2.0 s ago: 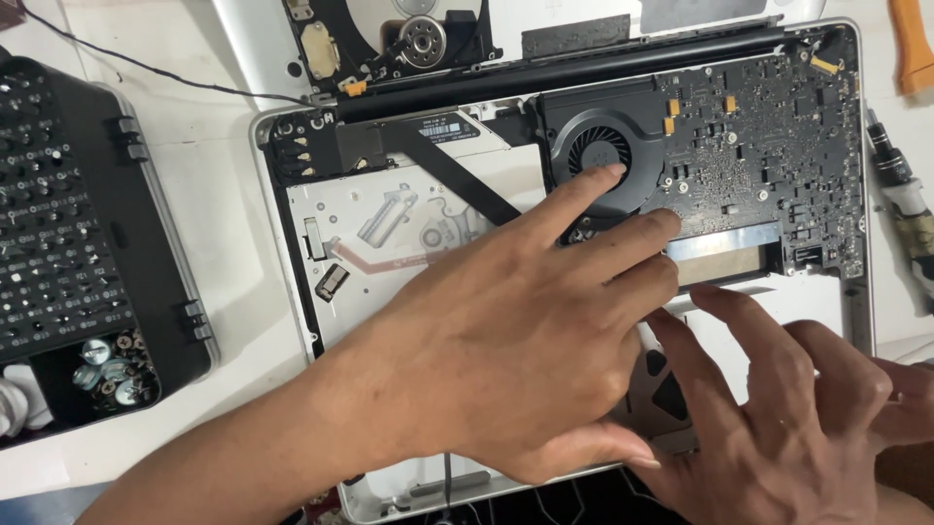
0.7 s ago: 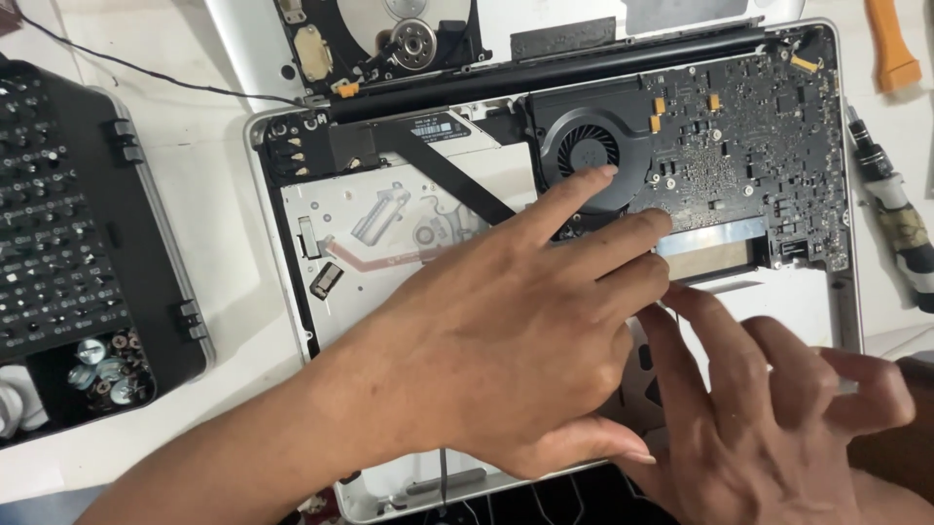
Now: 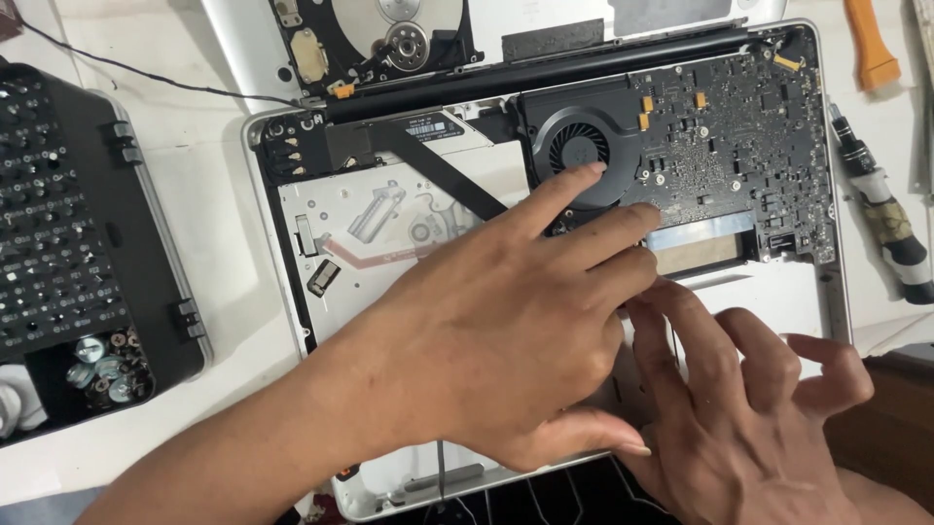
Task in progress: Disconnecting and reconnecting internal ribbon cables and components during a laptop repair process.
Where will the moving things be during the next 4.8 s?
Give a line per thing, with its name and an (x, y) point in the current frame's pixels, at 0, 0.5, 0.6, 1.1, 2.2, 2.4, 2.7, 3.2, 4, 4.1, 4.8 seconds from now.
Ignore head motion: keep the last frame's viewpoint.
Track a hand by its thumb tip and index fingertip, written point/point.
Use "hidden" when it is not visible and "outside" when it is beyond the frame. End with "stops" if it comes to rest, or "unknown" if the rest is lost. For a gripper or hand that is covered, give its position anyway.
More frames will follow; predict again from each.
left hand: (651, 464)/(565, 326) (659, 463)/(552, 337) (655, 461)/(557, 334) (653, 464)/(561, 324) (654, 440)/(566, 319) (654, 428)/(588, 316) (659, 419)/(588, 300) (658, 445)/(609, 266) (632, 475)/(587, 305) (635, 458)/(581, 308) (639, 485)/(566, 326)
right hand: (605, 400)/(643, 314) (575, 431)/(661, 312) (576, 435)/(647, 309) (566, 422)/(641, 301) (597, 425)/(636, 329) (593, 426)/(630, 327) (581, 415)/(628, 313) (582, 411)/(633, 321) (596, 419)/(629, 315) (585, 427)/(630, 314) (602, 455)/(618, 320)

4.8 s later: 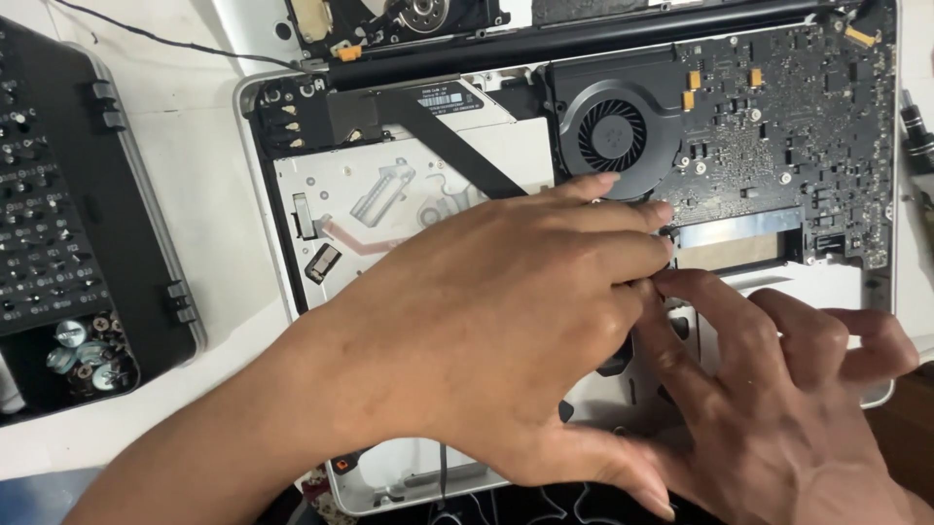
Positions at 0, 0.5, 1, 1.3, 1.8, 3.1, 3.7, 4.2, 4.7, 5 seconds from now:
left hand: outside/(583, 332) (661, 500)/(580, 323) (674, 496)/(568, 331) (672, 484)/(590, 316) (656, 462)/(589, 317) (669, 502)/(574, 337) (657, 509)/(563, 343) (658, 512)/(567, 345) (656, 516)/(575, 343) (655, 522)/(568, 343)
right hand: (608, 458)/(635, 320) (584, 493)/(651, 277) (605, 455)/(673, 308) (579, 445)/(678, 299) (572, 440)/(673, 314) (593, 407)/(669, 310) (671, 356)/(670, 303) (692, 349)/(673, 299) (615, 384)/(676, 313) (601, 423)/(646, 308)

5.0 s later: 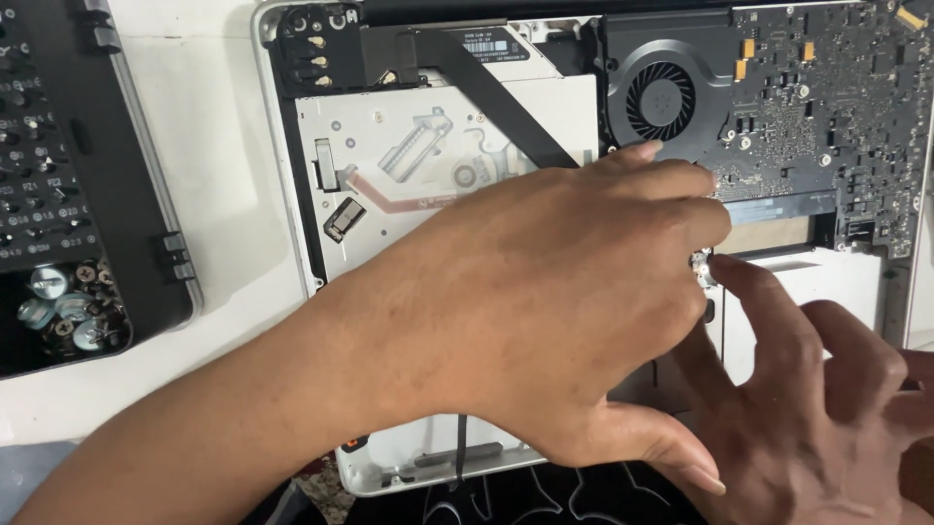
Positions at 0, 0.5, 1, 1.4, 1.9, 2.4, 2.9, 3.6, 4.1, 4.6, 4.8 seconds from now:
left hand: (714, 509)/(606, 325) (718, 508)/(593, 332) (700, 424)/(594, 329) (699, 421)/(601, 329) (694, 418)/(590, 335) (697, 430)/(611, 328) (676, 412)/(635, 312) (687, 292)/(672, 284) (716, 296)/(683, 294) (732, 304)/(689, 290) (727, 305)/(682, 299)
right hand: (617, 410)/(670, 295) (620, 437)/(647, 293) (631, 460)/(731, 272) (615, 458)/(686, 289) (591, 443)/(692, 281) (571, 428)/(698, 301) (639, 457)/(689, 295) (702, 291)/(725, 287) (718, 276)/(711, 273) (724, 269)/(717, 284) (703, 262)/(717, 277)

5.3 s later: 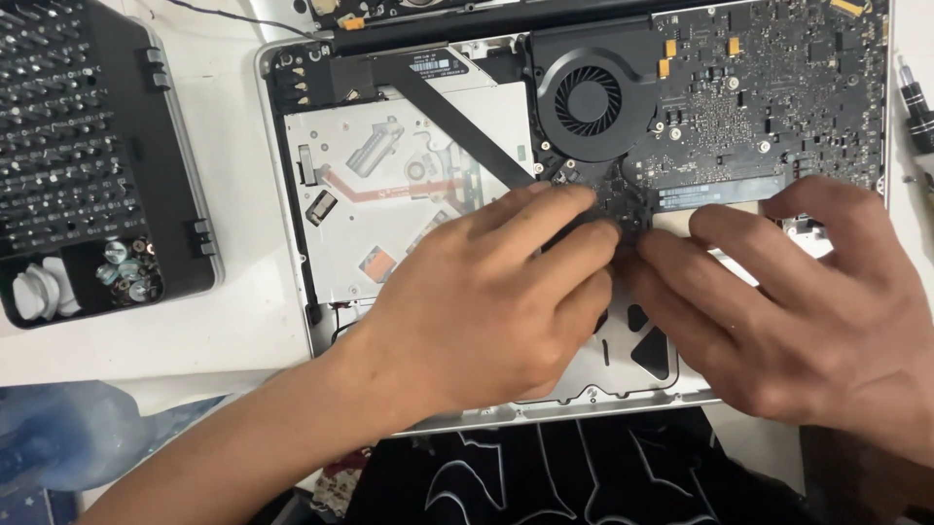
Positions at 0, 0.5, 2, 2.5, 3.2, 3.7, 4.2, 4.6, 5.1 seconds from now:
left hand: (603, 272)/(581, 277) (548, 266)/(552, 272) (564, 276)/(556, 273) (557, 270)/(551, 295) (562, 266)/(541, 302) (562, 282)/(543, 301) (560, 281)/(541, 296) (560, 277)/(533, 301) (562, 279)/(540, 298)
right hand: (654, 261)/(634, 248) (630, 258)/(613, 252) (626, 247)/(616, 253) (627, 257)/(626, 263) (658, 280)/(623, 254) (656, 279)/(622, 258) (658, 262)/(628, 255) (647, 275)/(622, 255) (641, 269)/(613, 260)

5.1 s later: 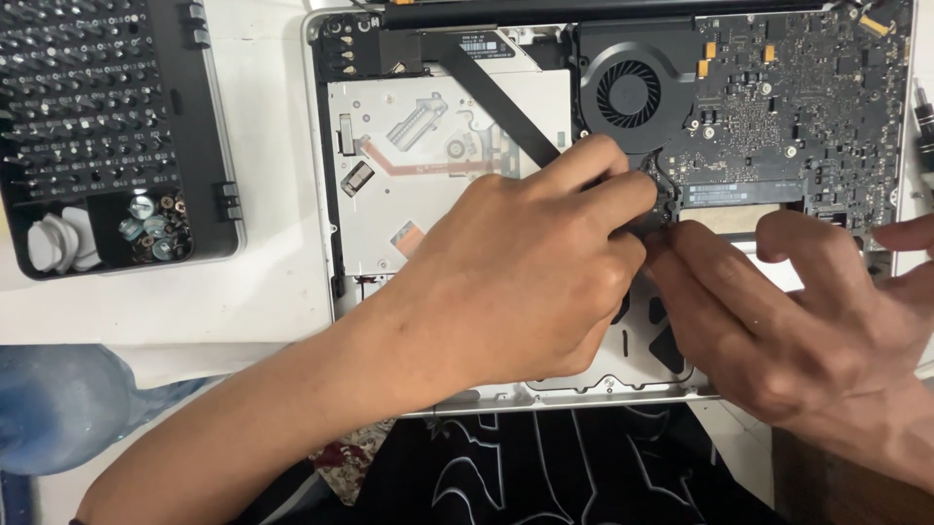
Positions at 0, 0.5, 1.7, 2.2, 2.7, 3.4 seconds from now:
left hand: (600, 264)/(577, 281) (601, 270)/(577, 276) (606, 273)/(573, 285) (595, 142)/(593, 110) (487, 245)/(488, 232) (497, 294)/(509, 287)
right hand: (672, 261)/(645, 251) (679, 223)/(651, 240) (807, 257)/(773, 215) unknown

